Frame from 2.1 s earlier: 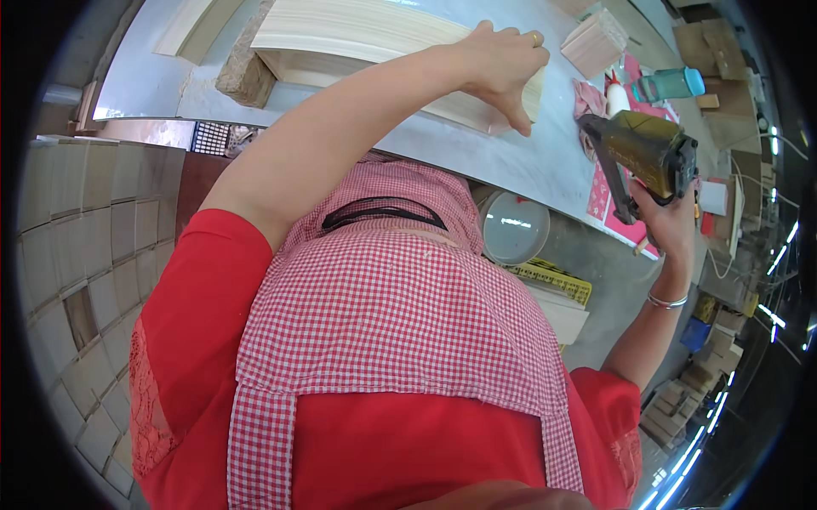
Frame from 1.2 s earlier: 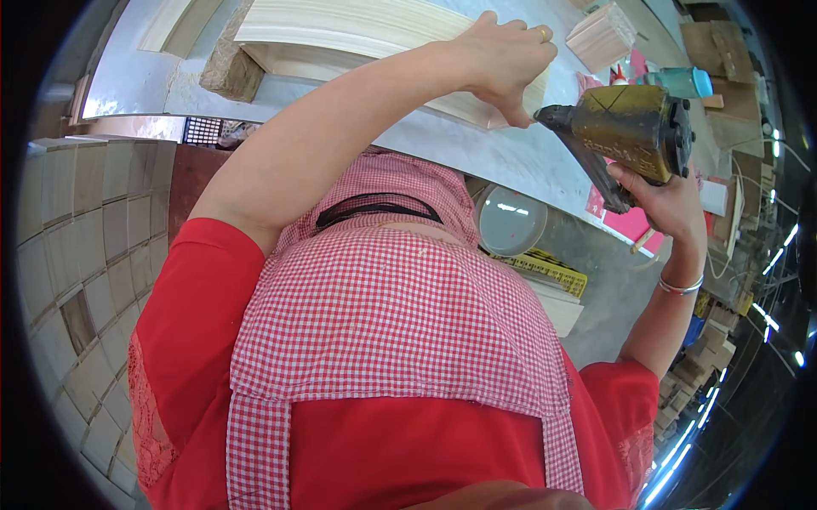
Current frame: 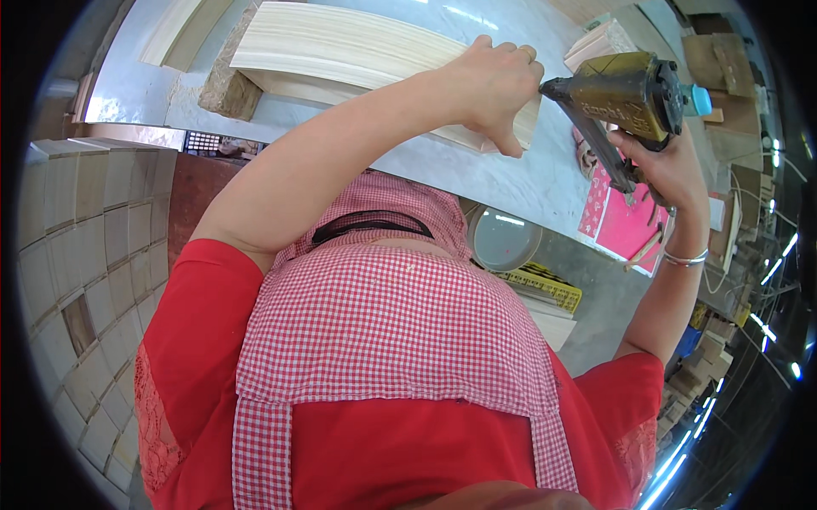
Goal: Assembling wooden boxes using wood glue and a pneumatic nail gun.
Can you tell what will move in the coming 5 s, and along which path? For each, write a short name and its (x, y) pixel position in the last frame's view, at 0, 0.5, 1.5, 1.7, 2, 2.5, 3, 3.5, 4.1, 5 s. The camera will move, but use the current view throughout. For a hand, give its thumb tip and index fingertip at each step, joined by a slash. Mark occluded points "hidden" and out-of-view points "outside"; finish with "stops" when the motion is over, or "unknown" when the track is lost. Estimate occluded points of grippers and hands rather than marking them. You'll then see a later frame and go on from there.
rectangular wooden box frame: (380, 64) (397, 71) (459, 112) (460, 115) (461, 117) (452, 113) (453, 115) (449, 116) (465, 120) (457, 115)
pneumatic nail gun: (618, 102) (649, 168) (639, 117) (618, 89) (574, 44) (567, 34) (565, 31) (560, 23) (560, 24) (567, 23)
left hand: (507, 144)/(520, 80) (392, 130)/(378, 89) (412, 34)/(427, 49) (424, 40)/(422, 55) (433, 43)/(423, 54) (412, 103)/(427, 47) (413, 119)/(430, 39) (408, 66)/(430, 42) (432, 42)/(440, 48) (421, 122)/(432, 36)
right hand: (613, 135)/(621, 110) (632, 199)/(651, 174) (619, 165)/(641, 121) (595, 138)/(614, 91) (557, 90)/(564, 40) (549, 85)/(561, 36) (544, 81)/(558, 35) (542, 73)/(552, 35) (538, 76)/(549, 35) (552, 76)/(561, 46)

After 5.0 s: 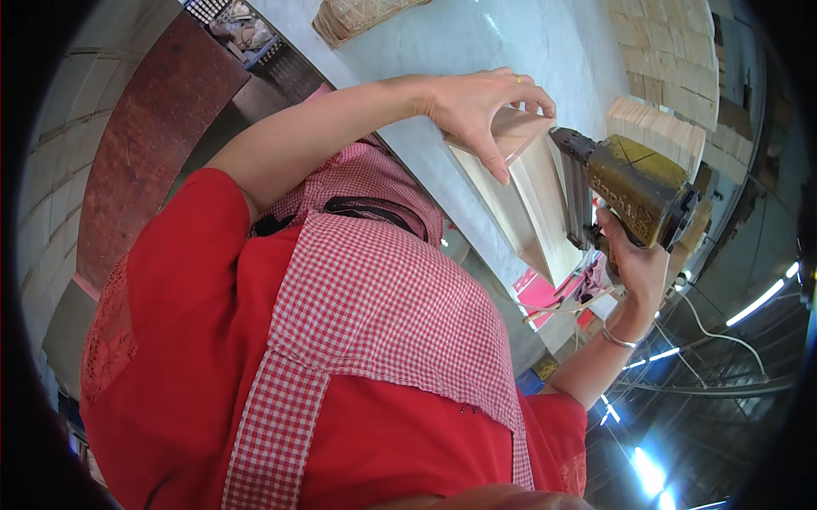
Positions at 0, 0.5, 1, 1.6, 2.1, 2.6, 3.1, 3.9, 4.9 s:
rectangular wooden box frame: (523, 191) (523, 191) (525, 193) (522, 199) (516, 198) (521, 177) (504, 127) (539, 157) (506, 127)
pneumatic nail gun: (632, 189) (634, 182) (638, 172) (618, 222) (615, 218) (646, 282) (556, 267) (551, 275) (551, 275)
left hand: (494, 176)/(546, 113) (495, 175)/(546, 115) (494, 178)/(546, 113) (490, 137)/(522, 104) (489, 130)/(520, 103) (476, 103)/(484, 79) (484, 47)/(462, 33) (540, 40)/(511, 28) (496, 170)/(499, 165)
right hand: (600, 216)/(617, 198) (606, 209)/(627, 189) (608, 206)/(620, 197) (578, 252)/(607, 223) (575, 250)/(602, 222) (615, 286)/(622, 285) (536, 278)/(555, 277) (578, 267)/(573, 235) (592, 218)/(591, 234)

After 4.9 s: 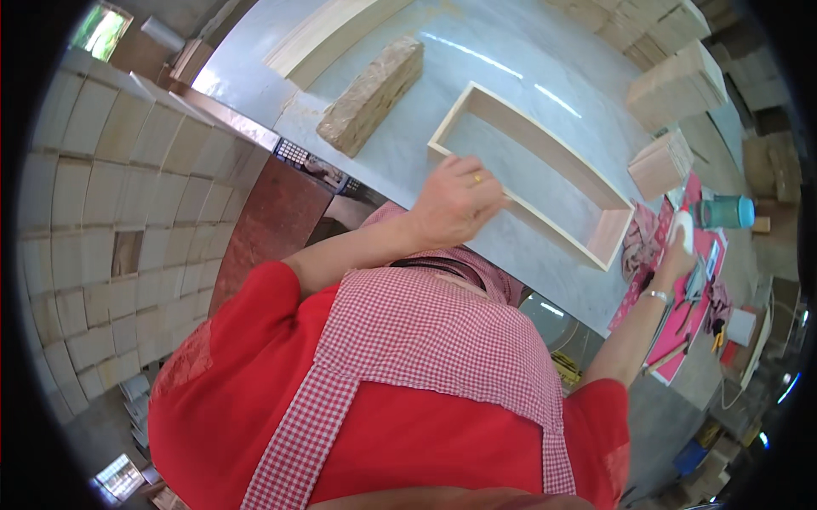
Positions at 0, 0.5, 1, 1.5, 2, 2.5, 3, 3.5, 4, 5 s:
white glue bottle with red nozzle: (683, 232) (553, 192) (514, 168) (536, 123) (567, 138) (625, 202) (655, 250) (659, 273) (642, 317) (535, 195)
left hand: (495, 199)/(490, 193) (501, 238)/(521, 217) (498, 239)/(520, 223) (498, 239)/(517, 221) (497, 240)/(516, 219) (492, 240)/(512, 214) (487, 236)/(504, 212) (486, 232)/(505, 209) (488, 232)/(507, 207) (493, 245)/(510, 226)
right hand: (680, 225)/(691, 245) (565, 197)/(589, 186) (515, 169)/(547, 153) (534, 120)/(565, 115) (565, 135)/(595, 135) (628, 201)/(651, 204) (658, 247)/(674, 254) (662, 271)/(677, 277) (645, 315)/(663, 318) (537, 190)/(567, 183)

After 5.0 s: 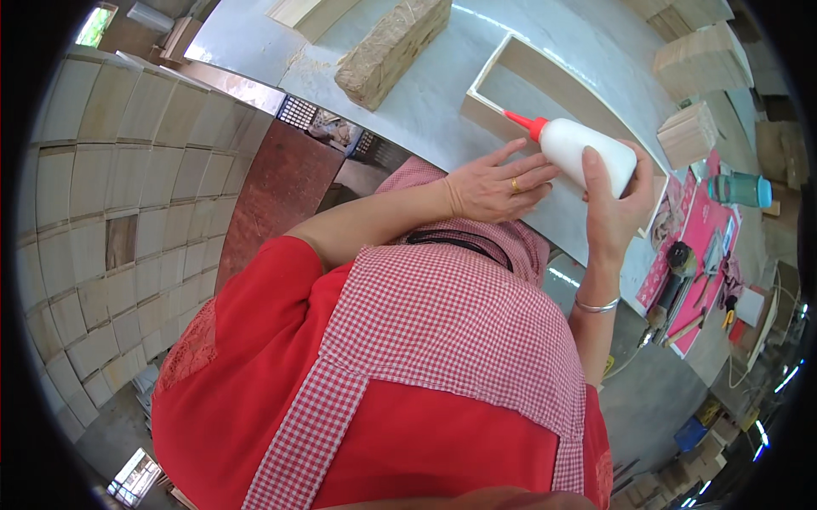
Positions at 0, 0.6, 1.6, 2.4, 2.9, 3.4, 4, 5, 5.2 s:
white glue bottle with red nozzle: (585, 154) (652, 247) (702, 250) (693, 206) stops
thin wooden base panel: hidden hidden hidden (564, 376) (571, 384) (644, 388) (564, 115) (573, 127) (573, 127)
left hand: (529, 207)/(548, 187) (520, 208)/(540, 192) (510, 210)/(526, 192) (510, 201)/(523, 180) (507, 197)/(527, 180) (512, 199)/(528, 183) (456, 108)/(448, 85) (466, 101)/(454, 84) unknown
right hand: (588, 149)/(614, 144) (656, 246)/(672, 245) (700, 253)/(706, 266) (617, 382)/(611, 394) (565, 363)/(548, 390) (628, 375)/(625, 384) (624, 209)/(649, 118) (605, 194)/(621, 120) (600, 191)/(617, 117)

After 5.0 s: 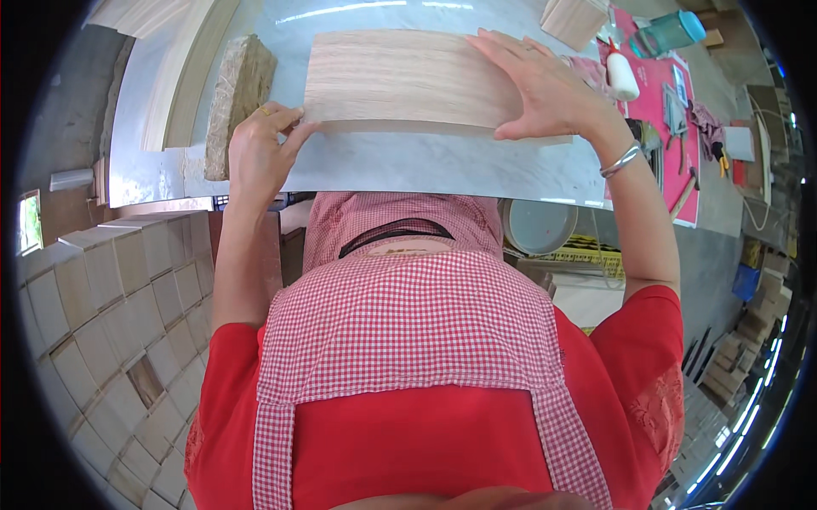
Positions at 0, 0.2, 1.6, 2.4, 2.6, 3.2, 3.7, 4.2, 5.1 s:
pneumatic nail gun: (645, 140) (645, 140) (645, 140) (645, 140) (645, 140) (641, 155) (645, 140) (639, 180) (640, 175)
thin wooden base panel: (428, 79) (426, 79) (452, 80) (446, 75) (449, 74) (445, 77) (441, 73) (440, 77) (432, 77)
right hand: (506, 120)/(473, 40) (499, 121)/(468, 40) (556, 149)/(562, 154) (556, 144)/(563, 149) (557, 144)/(563, 148) (624, 178)/(648, 173) (637, 163)/(651, 161) (630, 205)/(640, 199) (620, 197)/(627, 191)

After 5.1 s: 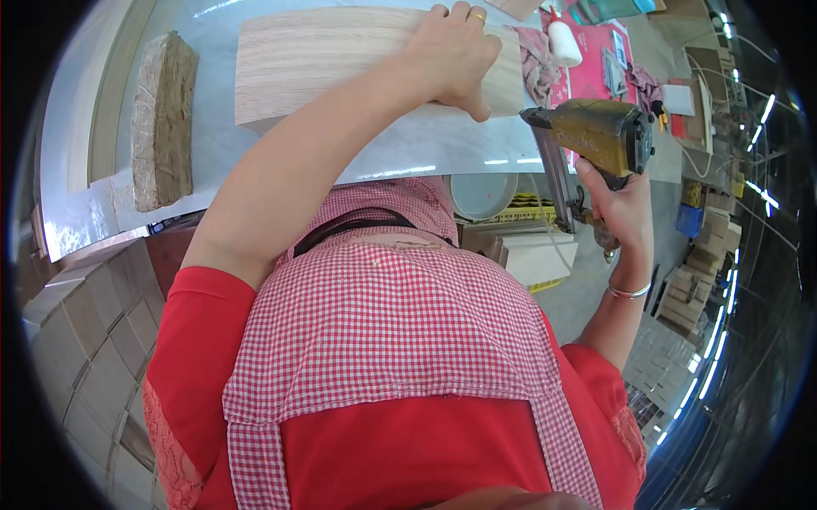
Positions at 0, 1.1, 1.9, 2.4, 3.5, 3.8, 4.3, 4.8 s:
rectangular wooden box frame: (268, 126) (394, 115) (343, 132) (351, 129) (264, 142) (274, 136) (305, 166) (359, 84)
pneumatic nail gun: (594, 143) (592, 157) (534, 135) (526, 139) (359, 117) (343, 121) (359, 127) (548, 124)
thin wooden base panel: (377, 57) (399, 61) (325, 87) (334, 84) (294, 76) (306, 66) (347, 54) (415, 60)
left hand: (477, 105)/(478, 46) (292, 124)/(289, 52) (285, 126)/(268, 58) (277, 127)/(261, 68) (264, 138)/(263, 65) (270, 133)/(262, 72) (250, 193)/(207, 113) (365, 169)/(365, 133)
right hand: (576, 166)/(581, 159) (562, 179)/(573, 154) (518, 163)/(533, 156) (509, 167)/(521, 168) (358, 165)/(391, 141) (338, 172)/(373, 129) (364, 189)/(396, 142) (528, 167)/(547, 141)

